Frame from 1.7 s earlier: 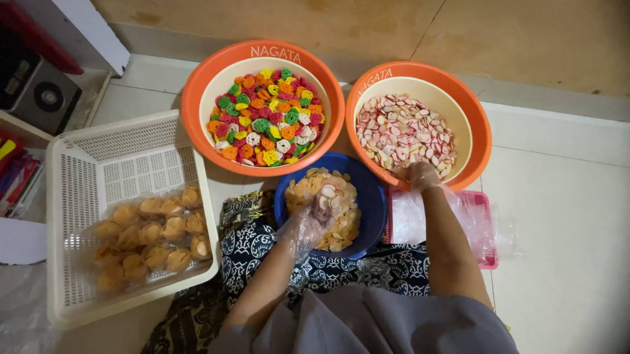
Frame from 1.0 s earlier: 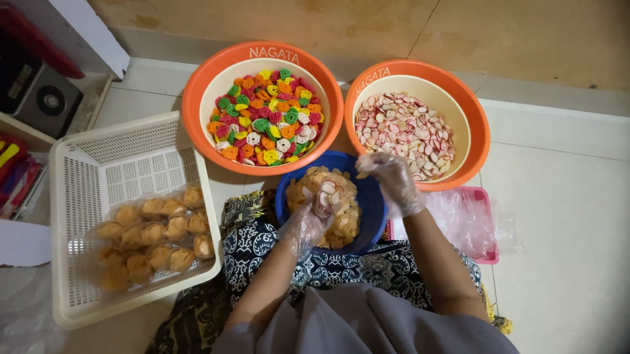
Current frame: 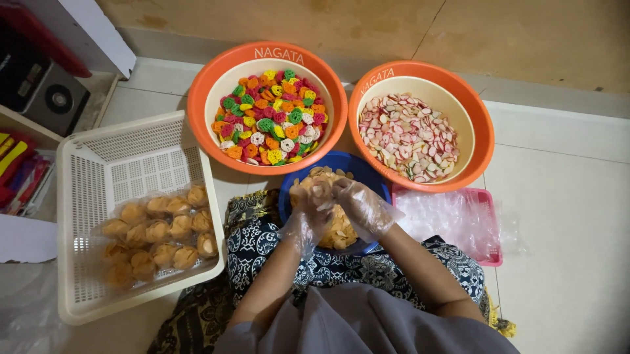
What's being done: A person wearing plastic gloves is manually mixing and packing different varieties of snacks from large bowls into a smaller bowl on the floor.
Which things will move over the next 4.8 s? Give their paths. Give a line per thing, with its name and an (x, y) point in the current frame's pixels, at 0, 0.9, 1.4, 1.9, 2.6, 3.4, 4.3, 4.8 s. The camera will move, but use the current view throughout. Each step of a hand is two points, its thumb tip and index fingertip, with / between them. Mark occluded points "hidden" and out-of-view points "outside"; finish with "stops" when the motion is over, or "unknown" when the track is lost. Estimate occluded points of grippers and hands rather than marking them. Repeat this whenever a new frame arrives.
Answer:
clear plastic bag of pink-edged crackers: (322, 193) (327, 200) (308, 186) (232, 168) (211, 173) (206, 166) (203, 166) (193, 165)
left hand: (303, 185)/(318, 186) (310, 187)/(321, 186) (294, 199)/(291, 181) (210, 155)/(209, 155) (195, 166)/(199, 167) (187, 155)/(184, 156) (201, 171)/(193, 169) (191, 148)/(188, 153)
right hand: (328, 192)/(326, 191) (339, 208)/(352, 196) (317, 189)/(325, 185) (239, 159)/(236, 162) (216, 168)/(215, 167) (218, 168)/(219, 163) (219, 170)/(214, 161) (219, 176)/(218, 160)

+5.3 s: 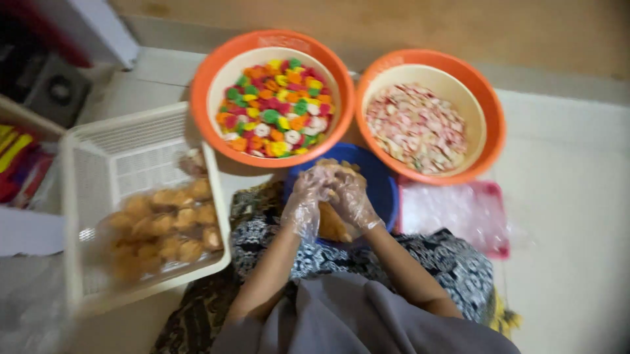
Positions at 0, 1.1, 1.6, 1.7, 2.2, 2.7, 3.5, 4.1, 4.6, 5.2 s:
clear plastic bag: hidden hidden (431, 213) (430, 212) (380, 195) (348, 199) (363, 206) (362, 208) (362, 206) (370, 207)
left hand: (315, 175)/(321, 174) (357, 202)/(354, 193) (381, 208)/(376, 195) (379, 220)/(375, 198) (375, 202)/(369, 188) (332, 188)/(329, 186) (338, 182)/(338, 186) (349, 209)/(359, 188) (345, 208)/(358, 187) (359, 210)/(364, 200)
right hand: (324, 192)/(324, 182) (453, 201)/(475, 189) (441, 206)/(441, 203) (444, 204)/(443, 206) (391, 198)/(391, 195) (371, 192)/(372, 181) (382, 175)/(367, 179) (370, 183)/(372, 177) (377, 189)/(378, 183) (381, 187)/(381, 184)

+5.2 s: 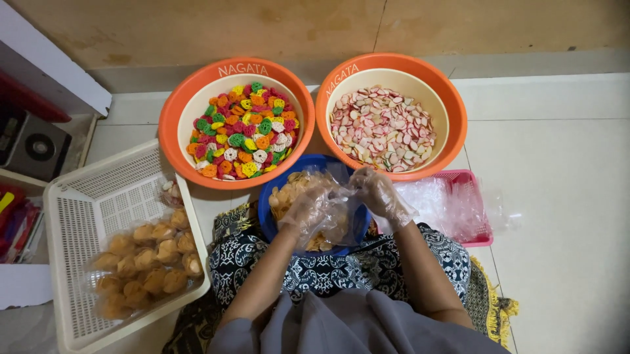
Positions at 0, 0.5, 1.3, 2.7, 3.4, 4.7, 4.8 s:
clear plastic bag: (340, 208) (333, 206) (333, 205) (332, 208) (333, 206) (322, 204) (324, 206)
left hand: (323, 214)/(327, 204) (327, 194)/(326, 185) (318, 189)/(314, 184) (313, 179)/(318, 181) (327, 172)/(322, 175) (321, 206)/(307, 191) (321, 206)/(306, 189)
right hand: (351, 187)/(350, 184) (358, 178)/(363, 178) (362, 177)/(368, 181) (344, 201)/(342, 176) (336, 203)/(347, 193) (353, 161)/(362, 155) (350, 160)/(365, 161)

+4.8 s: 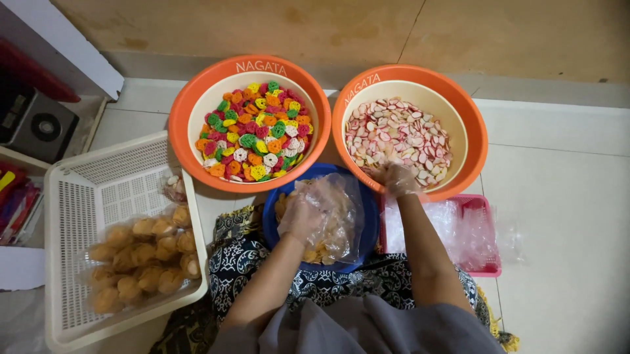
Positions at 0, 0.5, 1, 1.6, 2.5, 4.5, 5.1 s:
left hand: (328, 216)/(314, 197) (326, 216)/(312, 197) (329, 215)/(313, 195) (327, 215)/(316, 195) (325, 193)/(329, 193) (327, 204)/(325, 206) (313, 191)/(324, 190)
right hand: (362, 171)/(376, 173) (387, 186)/(380, 185) (393, 184)/(392, 174) (352, 188)/(360, 179) (345, 191)/(344, 188) (357, 170)/(361, 157) (359, 175)/(360, 171)

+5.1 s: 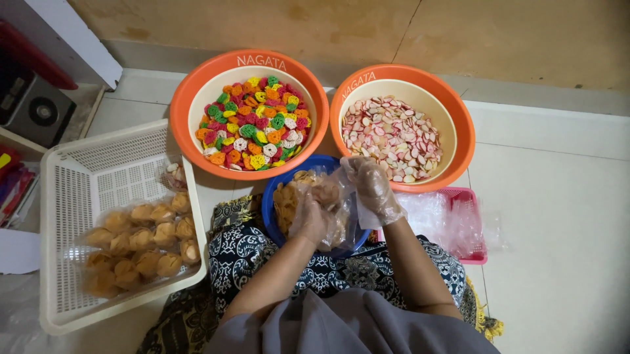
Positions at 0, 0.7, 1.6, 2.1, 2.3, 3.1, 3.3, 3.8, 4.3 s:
left hand: (310, 186)/(320, 185) (310, 192)/(315, 202) (303, 185)/(313, 191) (307, 189)/(317, 193) (308, 188)/(319, 191) (310, 195)/(317, 197) (329, 220)/(313, 198) (324, 209)/(308, 200) (298, 198)/(315, 201)
right hand: (355, 168)/(357, 166) (400, 153)/(400, 156) (398, 167)/(396, 168) (359, 170)/(359, 163) (346, 189)/(339, 183) (391, 150)/(394, 146) (404, 172)/(393, 173) (383, 175)/(392, 179) (383, 169)/(390, 173)

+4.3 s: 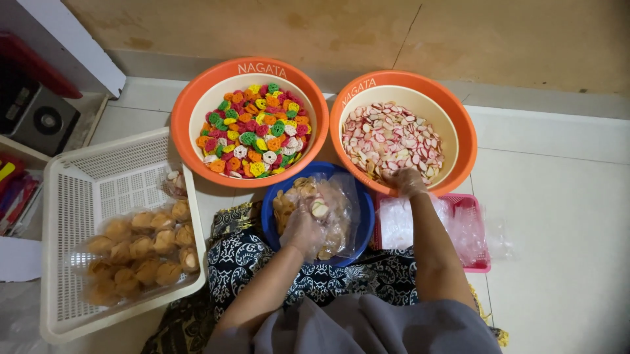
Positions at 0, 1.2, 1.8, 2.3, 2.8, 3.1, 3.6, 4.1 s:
left hand: (294, 207)/(310, 210) (320, 202)/(327, 207) (308, 199)/(321, 208) (305, 197)/(322, 202) (319, 222)/(315, 209) (307, 201)/(322, 205) (308, 196)/(319, 201) (310, 202)/(316, 204)
right hand: (379, 177)/(387, 181) (342, 199)/(339, 199) (329, 215)/(333, 204) (329, 218)/(329, 204) (391, 192)/(373, 182) (365, 178)/(378, 180) (375, 182)/(389, 179) (372, 178)/(372, 176)

